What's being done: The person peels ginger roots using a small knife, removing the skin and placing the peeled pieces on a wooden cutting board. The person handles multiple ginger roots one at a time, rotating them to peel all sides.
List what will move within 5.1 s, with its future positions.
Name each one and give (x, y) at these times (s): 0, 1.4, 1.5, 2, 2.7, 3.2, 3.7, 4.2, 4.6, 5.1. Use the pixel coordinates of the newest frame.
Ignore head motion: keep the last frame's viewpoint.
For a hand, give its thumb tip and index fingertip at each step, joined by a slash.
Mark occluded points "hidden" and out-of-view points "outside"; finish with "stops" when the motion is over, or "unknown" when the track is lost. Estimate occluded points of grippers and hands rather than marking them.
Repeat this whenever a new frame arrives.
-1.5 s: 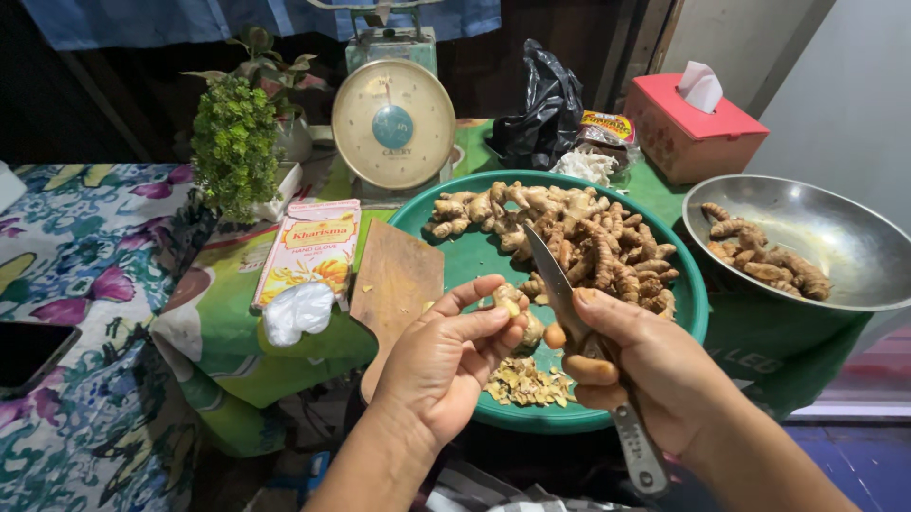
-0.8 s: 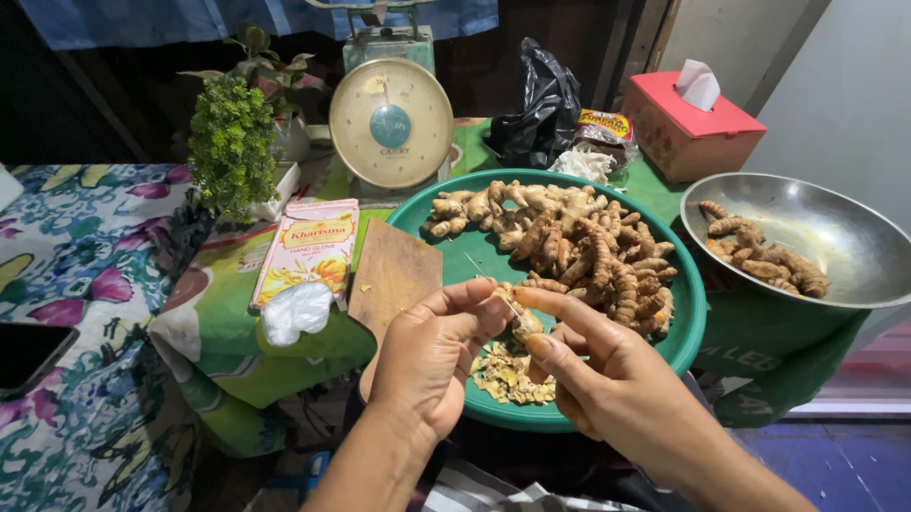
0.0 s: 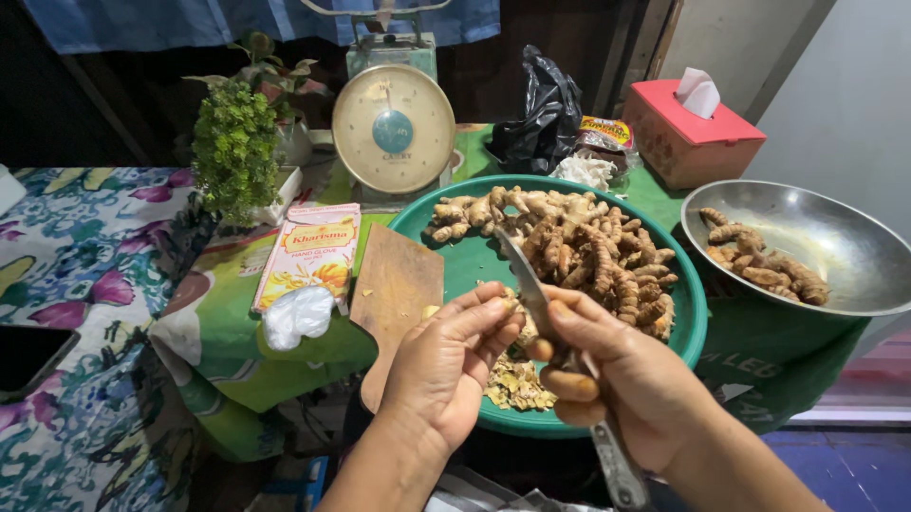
small steel knife: (569, 363) (583, 361) (588, 361) (553, 365) (574, 370) (571, 366) (569, 368) (560, 367) (567, 369) (557, 373)
small peeled ginger piece: (508, 300) (511, 311) (510, 311) (509, 312) (511, 322) (514, 316) (504, 313) (498, 307) (494, 309) (489, 311)
left hand: (494, 305)/(498, 291) (495, 312)/(501, 301) (493, 313)/(501, 302) (485, 313)/(492, 302) (494, 319)/(503, 309) (500, 321)/(504, 311) (500, 321)/(494, 300) (505, 323)/(490, 301) (499, 317)/(482, 298) (483, 317)/(483, 299)
right hand: (560, 306)/(522, 294) (574, 305)/(544, 307) (571, 307)/(550, 322) (533, 335)/(511, 308) (560, 315)/(538, 322) (558, 336)/(526, 315) (553, 333)/(523, 322) (542, 328)/(513, 311) (545, 324)/(515, 300) (546, 320)/(529, 336)

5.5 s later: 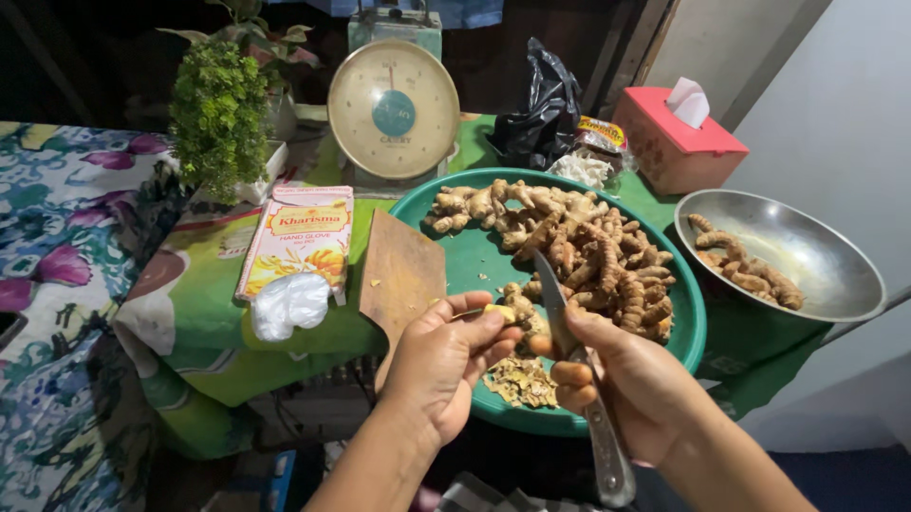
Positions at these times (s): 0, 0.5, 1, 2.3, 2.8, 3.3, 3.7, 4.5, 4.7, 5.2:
small steel knife: (581, 370) (601, 358) (602, 354) (639, 386) (643, 383) (635, 342) (619, 362) (623, 357) (619, 349) (650, 357)
small peeled ginger piece: (500, 313) (540, 300) (563, 299) (567, 293) (568, 301) (549, 287) (549, 284) (560, 284) (562, 286) (572, 296)
left hand: (493, 317)/(487, 303) (532, 306)/(534, 289) (556, 323)/(557, 290) (562, 301)/(547, 291) (554, 304)/(543, 300) (542, 293)/(544, 267) (543, 296)/(536, 272) (552, 293)/(538, 277) (554, 293)/(538, 279) (566, 296)/(555, 280)
right hand: (571, 308)/(547, 334) (601, 327)/(571, 298) (604, 353)/(579, 311) (633, 361)/(594, 308) (642, 329)/(594, 296) (624, 305)/(610, 297) (607, 329)/(573, 291) (619, 335)/(588, 294) (617, 343)/(582, 297) (648, 304)/(608, 299)

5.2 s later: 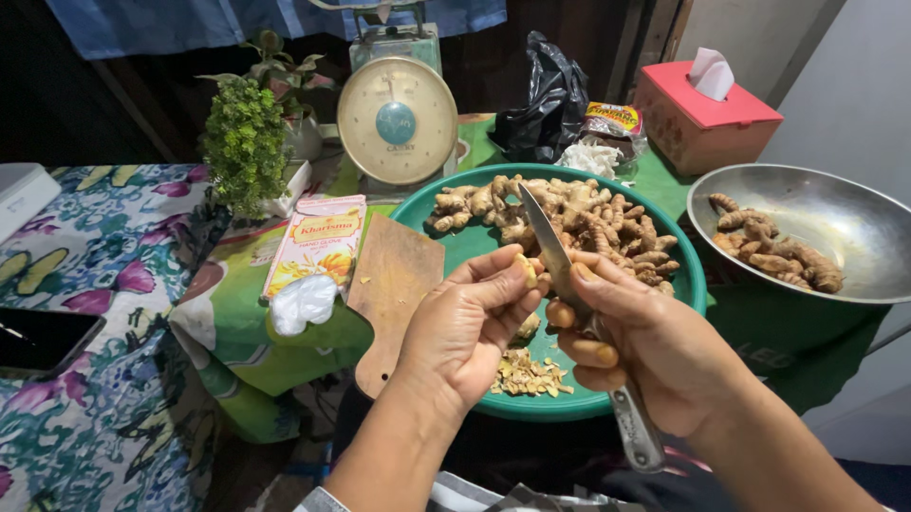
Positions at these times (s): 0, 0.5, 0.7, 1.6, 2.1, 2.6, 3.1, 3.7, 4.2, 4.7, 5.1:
small steel knife: (588, 324) (578, 346) (568, 341) (624, 328) (624, 344) (606, 325) (599, 303) (567, 313) (567, 302) (569, 305) (572, 292)
small peeled ginger piece: (525, 270) (515, 282) (517, 282) (465, 316) hidden hidden hidden hidden hidden hidden hidden
knobby ginger root: (527, 324) (527, 324) (527, 324) (527, 324) (518, 292) (513, 282) (543, 306) (515, 289) (526, 294) (539, 307) (541, 297)
left hand: (516, 271)/(511, 256) (510, 284)/(513, 271) (507, 288)/(505, 279) (451, 320)/(456, 314) (554, 323)/(526, 294) (538, 309)/(505, 278) (575, 307)/(564, 298) (542, 296)/(522, 287) (557, 293)/(539, 289) (567, 313)/(542, 305) (558, 288)/(536, 286)
right hand: (580, 271)/(550, 270) (567, 310)/(533, 287) (556, 310)/(527, 286) (572, 329)/(583, 328) (613, 308)/(601, 312) (606, 275)/(580, 297) (575, 283)/(560, 299) (561, 284)/(544, 267) (568, 263)/(547, 286) (572, 269)/(552, 312) (574, 256)/(557, 285)

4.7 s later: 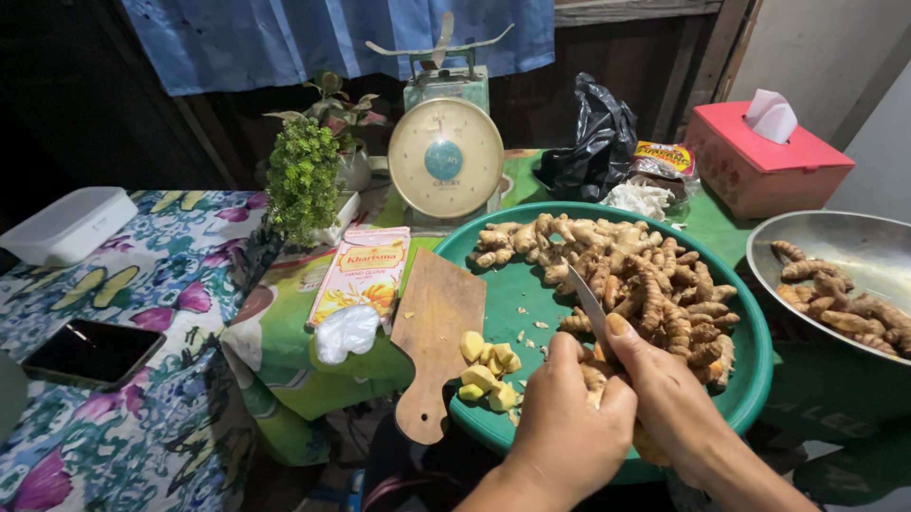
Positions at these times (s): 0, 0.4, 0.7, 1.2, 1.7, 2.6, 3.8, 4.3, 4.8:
small steel knife: (621, 367) (624, 353) (615, 369) (620, 368) (659, 385) (647, 383) (603, 382) (618, 399) (621, 403)
knobby ginger root: (594, 378) (596, 368) (590, 390) (598, 399) (549, 369) hidden hidden hidden (550, 425)
small ginger knob: hidden hidden hidden hidden hidden (587, 362) (564, 339) (571, 341) (572, 345)
left hand: (620, 380)/(593, 367) (611, 352)/(586, 347) (599, 353)/(575, 355) (614, 366)/(588, 364) (548, 328)/(572, 345) (582, 358)/(588, 358) (552, 334)/(552, 332) (556, 334)/(558, 333) (559, 337)/(557, 331)
right hand: (625, 329)/(601, 372) (627, 317)/(607, 344) (610, 333)/(587, 349) (628, 332)/(616, 382) (661, 322)/(629, 370) (594, 369)/(592, 371) (607, 390)/(584, 343) (606, 366)/(580, 342) (608, 372)/(577, 344)

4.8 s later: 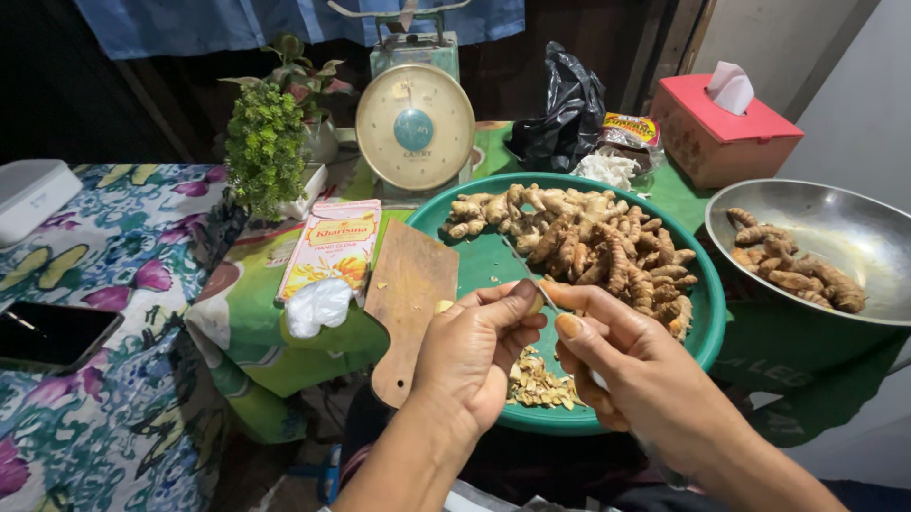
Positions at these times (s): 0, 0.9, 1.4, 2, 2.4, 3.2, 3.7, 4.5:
small steel knife: (581, 348) (589, 350) (585, 342) (581, 349) (605, 356) (585, 362) (607, 355) (581, 339)
small ginger knob: (535, 299) (549, 312) (536, 291) (536, 301) (548, 298) (536, 299) (545, 306) (535, 286)
left hand: (523, 291)/(521, 286) (543, 300)/(543, 298) (525, 291)/(527, 278) (534, 302)/(533, 292) (537, 297)/(538, 287) (530, 300)/(520, 287) (533, 303)/(540, 292) (536, 292)/(535, 279)
right hand: (569, 319)/(540, 297) (572, 309)/(554, 312) (574, 325)/(554, 292) (562, 313)/(551, 317) (598, 303)/(575, 317) (563, 322)/(543, 303) (596, 295)/(574, 308) (568, 318)/(552, 299)

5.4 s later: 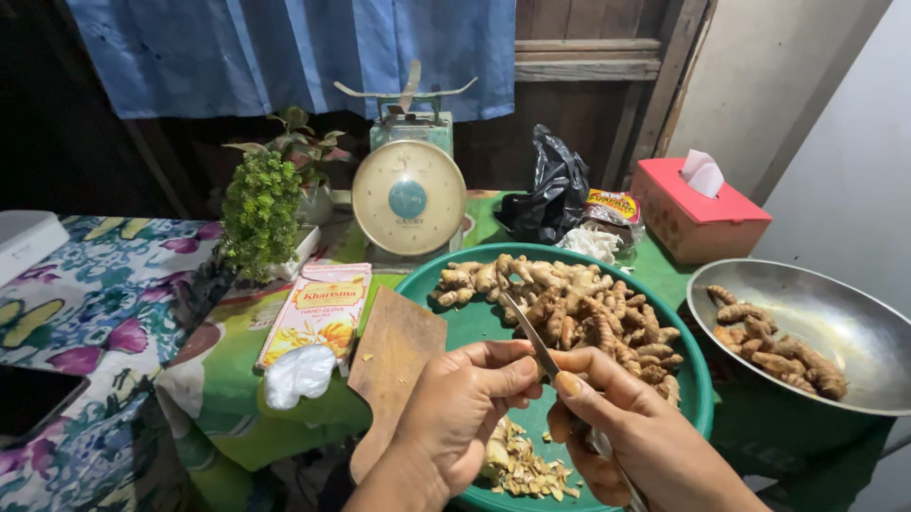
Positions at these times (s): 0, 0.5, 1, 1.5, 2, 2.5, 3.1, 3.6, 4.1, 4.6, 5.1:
small steel knife: (581, 405) (589, 398) (580, 394) (581, 399) (570, 413) (556, 443) (561, 441) (545, 418) (535, 428) (515, 382) (520, 383)
small ginger knob: (537, 368) (515, 364) (498, 389) (498, 400) (498, 386) (495, 366) (509, 376) (501, 374) (494, 378) (477, 367) (479, 365)
left hand: (528, 365)/(531, 353) (513, 361)/(512, 347) (506, 395)/(496, 373) (501, 405)/(494, 391) (497, 388)/(495, 370) (493, 384)/(492, 357) (502, 383)/(498, 369) (500, 381)/(496, 365) (493, 385)/(488, 369) (480, 376)/(473, 361) (482, 375)/(472, 361)
right hand: (570, 386)/(553, 372) (587, 353)/(573, 369) (562, 420)/(562, 417) (551, 407)/(549, 413) (564, 385)/(540, 362) (548, 423)/(523, 380) (555, 430)/(533, 378) (538, 419)/(525, 378) (529, 400)/(508, 378) (512, 367)/(493, 354) (518, 367)/(498, 358)

